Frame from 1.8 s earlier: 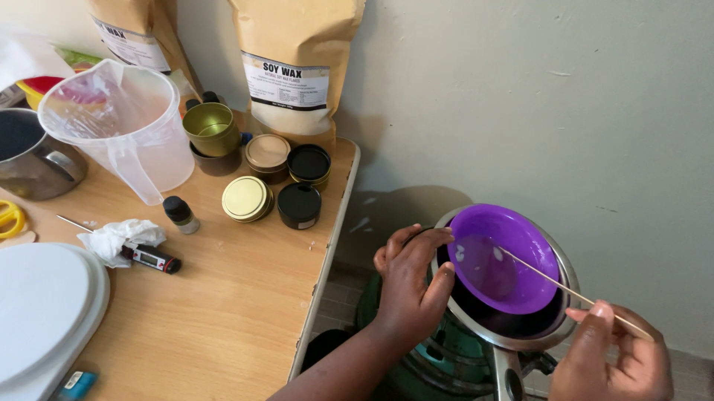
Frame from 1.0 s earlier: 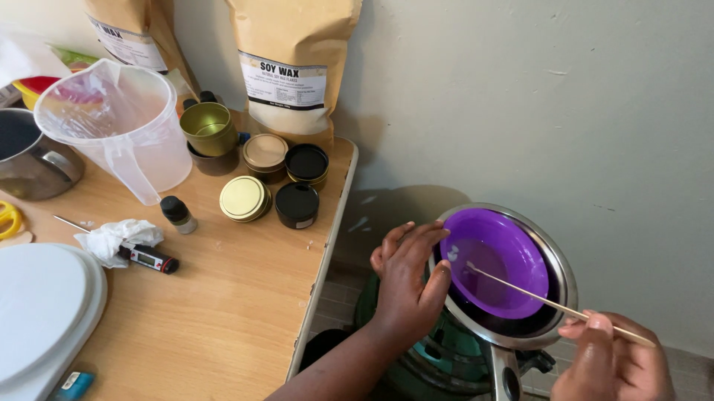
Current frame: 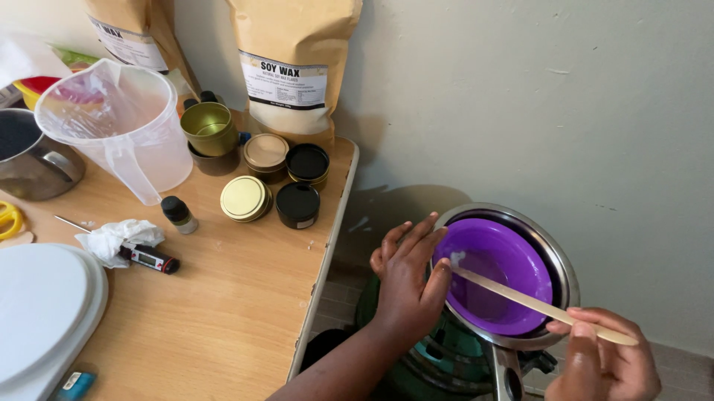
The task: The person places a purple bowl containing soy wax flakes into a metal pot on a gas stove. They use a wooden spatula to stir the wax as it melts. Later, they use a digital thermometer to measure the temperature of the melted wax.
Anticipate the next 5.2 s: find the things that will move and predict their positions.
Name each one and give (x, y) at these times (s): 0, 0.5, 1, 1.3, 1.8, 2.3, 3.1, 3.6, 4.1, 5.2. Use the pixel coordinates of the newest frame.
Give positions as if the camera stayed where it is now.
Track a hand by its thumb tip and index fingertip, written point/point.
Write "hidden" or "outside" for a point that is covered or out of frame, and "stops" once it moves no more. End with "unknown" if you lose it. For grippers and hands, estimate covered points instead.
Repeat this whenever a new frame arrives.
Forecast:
wooden spatula: (544, 307) (525, 288) (560, 298) (540, 290) (527, 279) (549, 309) (526, 280) (567, 299) (553, 292) (542, 292)
purple bowl: (493, 276) (489, 261) (492, 256) stops
right hand: (580, 317)/(577, 314) (548, 309)/(550, 295) (591, 314)/(585, 312) (561, 306)/(561, 298) (546, 306)/(549, 289) (576, 341)/(577, 320) (548, 295)/(546, 289) (591, 332)/(591, 312) (577, 310)/(575, 300) (573, 304)/(570, 298)

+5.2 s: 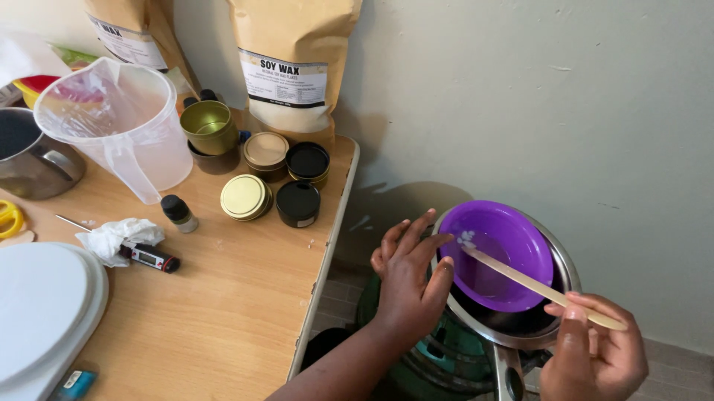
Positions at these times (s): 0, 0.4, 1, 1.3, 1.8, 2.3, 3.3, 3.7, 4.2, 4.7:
wooden spatula: (544, 291) (538, 277) (567, 287) (543, 278) (566, 315) (582, 331) (534, 291) (563, 298) (533, 285) (576, 288)
left hand: (449, 260)/(454, 240) (448, 260)/(453, 238) (449, 260)/(454, 239) (448, 259)/(453, 240) (448, 261)/(453, 240) (449, 261)/(452, 230) (451, 261)/(463, 251) stops
right hand: (575, 302)/(572, 297) (558, 300)/(563, 285) (602, 305)/(598, 302) (571, 292)/(570, 290) (595, 332)/(588, 324) (619, 348)/(615, 334) (557, 300)/(555, 297) (596, 313)/(592, 307) (560, 295)/(553, 292) (607, 305)/(602, 302)

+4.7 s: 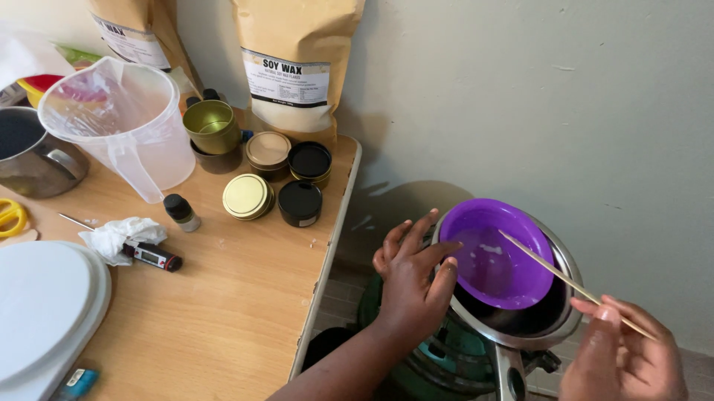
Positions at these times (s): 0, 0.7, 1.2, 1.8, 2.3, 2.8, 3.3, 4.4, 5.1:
wooden spatula: (579, 287) (572, 306) (576, 315) (571, 303) (565, 297) (564, 296) (556, 299) (552, 299) (572, 307)
left hand: (452, 261)/(463, 249) (450, 263)/(450, 228) (450, 261)/(449, 227) (448, 261)/(445, 223) (448, 262)/(446, 223) (450, 263)/(446, 224) (450, 262)/(451, 227) (453, 263)/(456, 233) (452, 265)/(455, 234)
right hand: (610, 305)/(605, 302) (610, 314)/(603, 315) (601, 327)/(591, 323) (599, 312)/(596, 309) (592, 306)/(591, 304) (585, 305)/(585, 304) (590, 306)/(585, 303) (588, 304)/(581, 301) (603, 316)/(589, 319)

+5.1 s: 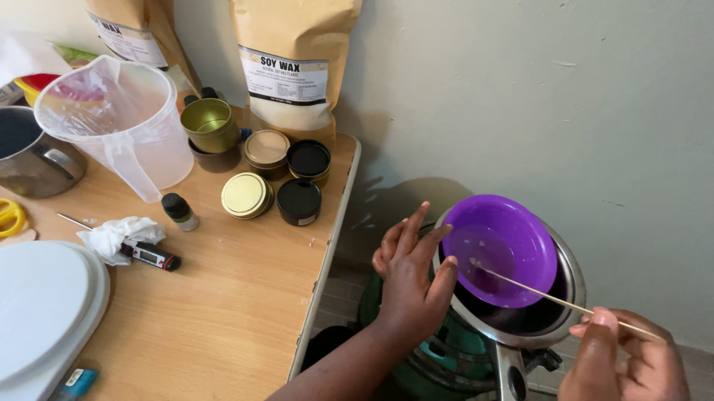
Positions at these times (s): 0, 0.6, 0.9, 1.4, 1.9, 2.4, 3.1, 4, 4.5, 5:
wooden spatula: (572, 305) (562, 296) (570, 295) (577, 318) (568, 292) (557, 303) (566, 314) (551, 291) (564, 307) (575, 311)
purple bowl: (500, 251) (510, 254) (511, 256) (511, 260) (507, 261) (506, 262) (502, 264) (506, 251) stops
left hand: (452, 263)/(454, 232) (452, 261)/(454, 231) (453, 261)/(455, 231) (454, 261)/(453, 229) (453, 261)/(452, 230) (452, 261)/(453, 229) (452, 262)/(462, 239) stops
right hand: (604, 314)/(590, 317) (595, 301)/(587, 300) (596, 303)/(593, 301) (609, 333)/(597, 326) (595, 300)/(594, 298) (594, 310)/(585, 305) (598, 315)/(590, 318) (585, 302)/(575, 300) (605, 309)/(594, 310) (604, 318)/(597, 319)

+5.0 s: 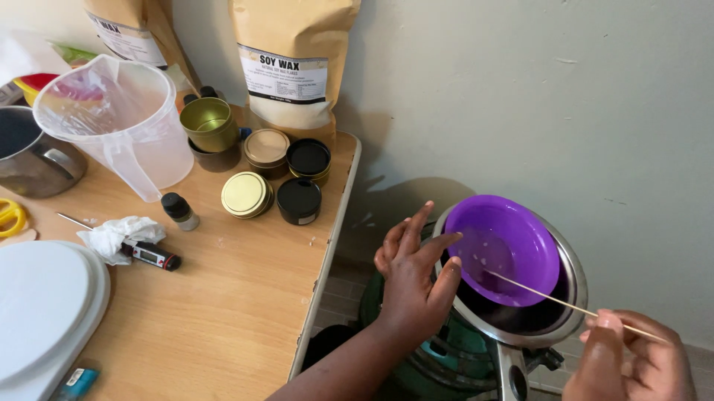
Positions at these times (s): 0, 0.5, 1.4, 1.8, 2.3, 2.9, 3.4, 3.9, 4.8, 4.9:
purple bowl: (502, 251) (500, 253) (501, 261) (504, 265) (505, 266) (504, 268) (502, 272) (501, 274) (496, 261) (496, 261)
left hand: (457, 261)/(463, 240) (458, 261)/(465, 243) (452, 257)/(455, 229) (451, 266)/(457, 233) (451, 265)/(458, 235) (451, 265)/(454, 234) (453, 262)/(452, 233) (452, 262)/(451, 233) (456, 262)/(455, 228) (454, 262)/(455, 229)

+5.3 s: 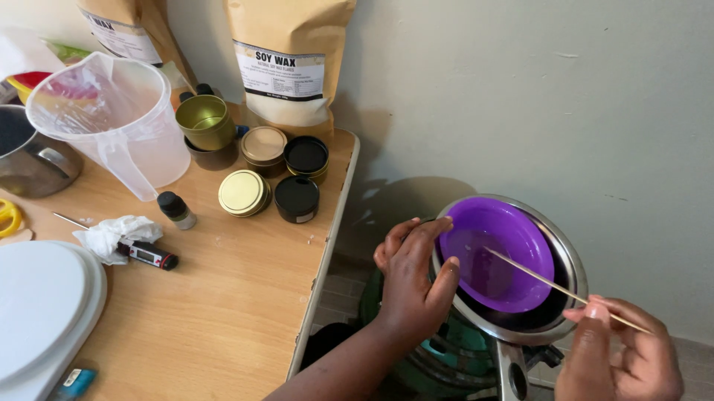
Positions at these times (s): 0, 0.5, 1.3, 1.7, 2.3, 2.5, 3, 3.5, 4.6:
wooden spatula: (568, 292) (577, 315) (583, 314) (567, 295) (569, 294) (545, 289) (579, 301) (578, 309) (585, 304)
purple bowl: (496, 255) (496, 255) (496, 254) (497, 250) (499, 248) (500, 247) (506, 252) (513, 259) (513, 266)
left hand: (453, 260)/(453, 225) (453, 260)/(453, 225) (453, 261)/(452, 223) (453, 260)/(451, 221) (455, 259)/(451, 221) (455, 258)/(451, 222) (455, 260)/(453, 223) (458, 262)/(464, 234) (453, 263)/(462, 245)
right hand: (598, 302)/(596, 299) (620, 311)/(608, 320) (606, 320)/(596, 320) (596, 305)/(595, 302) (592, 304)/(591, 302) (565, 302)/(564, 296) (604, 306)/(603, 307) (603, 312)/(598, 314) (606, 311)/(607, 309)

